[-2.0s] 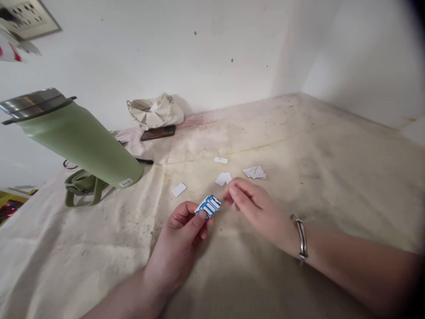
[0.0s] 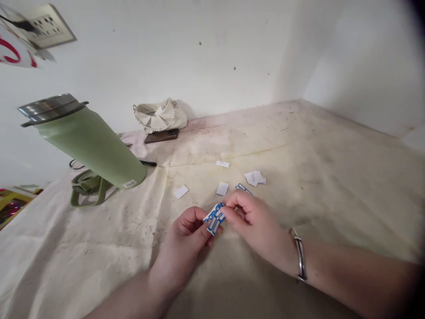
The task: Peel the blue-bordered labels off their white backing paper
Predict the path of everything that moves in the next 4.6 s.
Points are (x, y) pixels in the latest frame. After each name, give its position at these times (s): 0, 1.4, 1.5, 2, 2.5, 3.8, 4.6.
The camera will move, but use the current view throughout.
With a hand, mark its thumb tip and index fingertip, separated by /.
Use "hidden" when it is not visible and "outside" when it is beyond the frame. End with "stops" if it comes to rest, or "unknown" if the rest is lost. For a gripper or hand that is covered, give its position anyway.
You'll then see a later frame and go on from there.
stack of blue-bordered labels: (214, 214) (211, 210) (206, 207) (206, 206) (208, 207) (216, 209) (222, 223)
blue-bordered label piece: (243, 189) (243, 189) (243, 189) (243, 190) (242, 191) (215, 221) hidden
left hand: (217, 221)/(212, 227) (208, 216)/(206, 219) (205, 213)/(202, 217) (204, 210)/(200, 217) (205, 213)/(201, 216) (214, 220)/(214, 225) (218, 227)/(218, 228)
right hand: (224, 210)/(230, 216) (234, 190)/(232, 193) (241, 181)/(239, 182) (246, 189)/(237, 186) (243, 190)/(245, 193) (215, 214)/(219, 218) (218, 239)/(210, 222)

